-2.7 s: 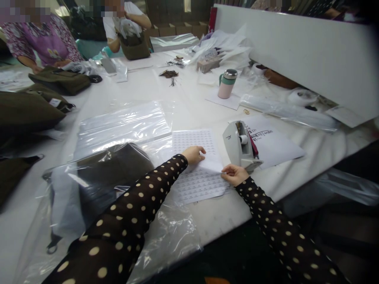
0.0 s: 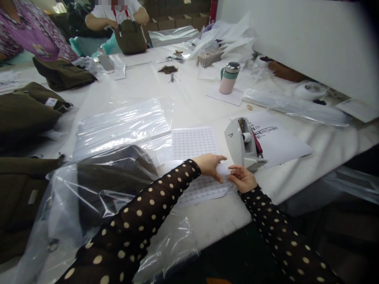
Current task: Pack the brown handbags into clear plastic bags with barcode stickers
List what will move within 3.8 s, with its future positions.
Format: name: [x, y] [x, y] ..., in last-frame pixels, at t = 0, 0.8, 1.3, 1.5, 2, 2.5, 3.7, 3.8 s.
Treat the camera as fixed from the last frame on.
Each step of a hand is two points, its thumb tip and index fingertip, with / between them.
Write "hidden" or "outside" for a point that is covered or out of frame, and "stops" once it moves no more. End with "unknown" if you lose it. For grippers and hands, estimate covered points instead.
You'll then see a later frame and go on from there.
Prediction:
white barcode sticker sheet: [201, 186] [200, 192] [199, 191] [199, 191] [200, 190] [199, 192] [194, 186] [186, 194]
left hand: [224, 182]/[228, 159] [224, 182]/[234, 166] [226, 180]/[233, 164] [225, 184]/[231, 163] [226, 177]/[231, 162] [223, 174]/[228, 163] [135, 250]/[156, 235] outside
right hand: [228, 176]/[229, 169] [229, 180]/[227, 177] [225, 179]/[227, 177] [225, 180]/[225, 179] [229, 180]/[227, 176] [227, 179]/[223, 180] [198, 179]/[200, 177] [166, 184]/[172, 179]

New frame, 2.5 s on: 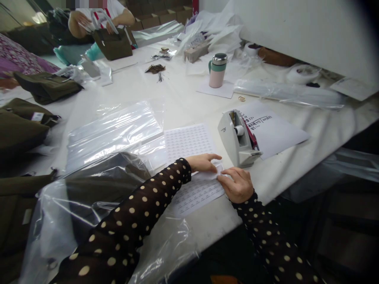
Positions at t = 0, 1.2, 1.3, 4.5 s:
white barcode sticker sheet: [197, 192] [182, 192] [173, 216] [173, 216]
brown handbag in clear plastic bag: [95, 197] [95, 197] [95, 197] outside
left hand: [217, 172]/[223, 159] [116, 272]/[139, 252] outside unknown
right hand: [222, 177]/[218, 178] [188, 182]/[192, 179] [153, 192]/[161, 185] [69, 79]/[97, 114]

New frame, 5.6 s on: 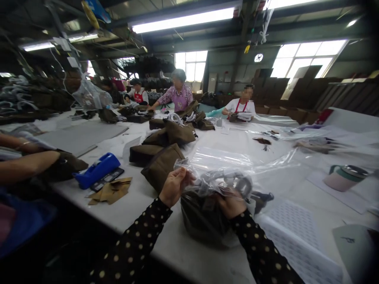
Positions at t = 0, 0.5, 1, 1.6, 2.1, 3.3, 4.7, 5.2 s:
brown handbag in clear plastic bag: [214, 211] [216, 212] [221, 212] [225, 187] [224, 198] [229, 207] [227, 204] [222, 207]
left hand: [186, 169]/[190, 173] [187, 157]/[191, 162] [179, 159]/[180, 161] [184, 118]/[189, 125] [182, 217]/[184, 225] [221, 225]/[221, 211] [225, 228]/[223, 212] [228, 234]/[225, 214]
right hand: [214, 192]/[212, 189] [210, 204]/[212, 207] [314, 191]/[326, 176] [322, 138]/[324, 137] [302, 244]/[300, 251] outside [268, 226]/[274, 231] [218, 203]/[225, 194]

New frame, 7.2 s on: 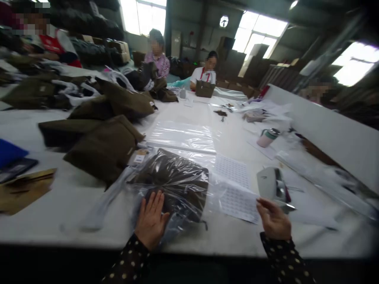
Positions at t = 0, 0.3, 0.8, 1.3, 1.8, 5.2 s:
brown handbag with wrapped handles: [105, 150] [105, 150] [105, 150] [105, 150] [105, 150] [130, 167]
left hand: [168, 213]/[165, 195] [165, 210]/[164, 193] [166, 209]/[164, 192] [165, 212]/[159, 195] [162, 214]/[162, 200] [78, 80]/[107, 95]
right hand: [259, 204]/[262, 198] [298, 199]/[303, 199] [289, 218]/[297, 227] [175, 208]/[183, 203] [180, 172]/[185, 161] [228, 227]/[225, 212]

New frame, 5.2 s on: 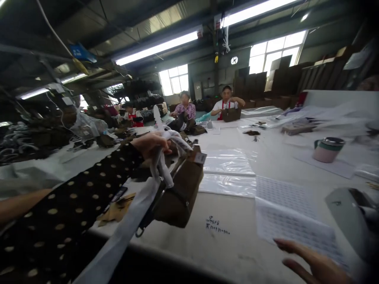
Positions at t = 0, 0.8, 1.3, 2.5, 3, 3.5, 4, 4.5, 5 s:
brown handbag with wrapped handles: [179, 189] [209, 247] [207, 242] [239, 282] [242, 280] [233, 278] [222, 208] [220, 217] [218, 211]
left hand: [164, 143]/[173, 146] [217, 213]/[220, 205] [215, 210]/[223, 206] [203, 245]/[198, 228] [200, 237]/[192, 230] [199, 239]/[190, 228] [200, 221]/[187, 194] [199, 215]/[201, 198] [217, 216]/[215, 197]
right hand: [283, 256]/[274, 237] [225, 225]/[219, 220] [221, 224]/[211, 216] [268, 247]/[261, 250] [259, 237]/[262, 220] [250, 259]/[246, 240] [245, 213]/[250, 195] [237, 208]/[240, 192] [220, 214]/[218, 195]

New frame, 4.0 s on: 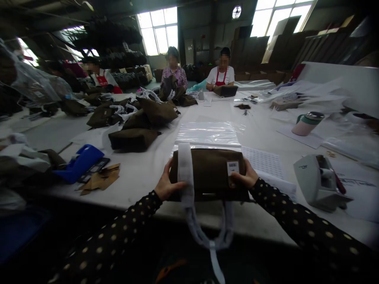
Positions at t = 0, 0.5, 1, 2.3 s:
brown handbag with wrapped handles: [208, 174] [206, 182] [204, 178] [203, 168]
left hand: [187, 185]/[174, 162] [186, 181]/[189, 165] [202, 181]/[202, 165] [186, 147]/[187, 147]
right hand: [230, 177]/[235, 162] [222, 174]/[226, 159] [206, 179]/[205, 164] [220, 145]/[221, 148]

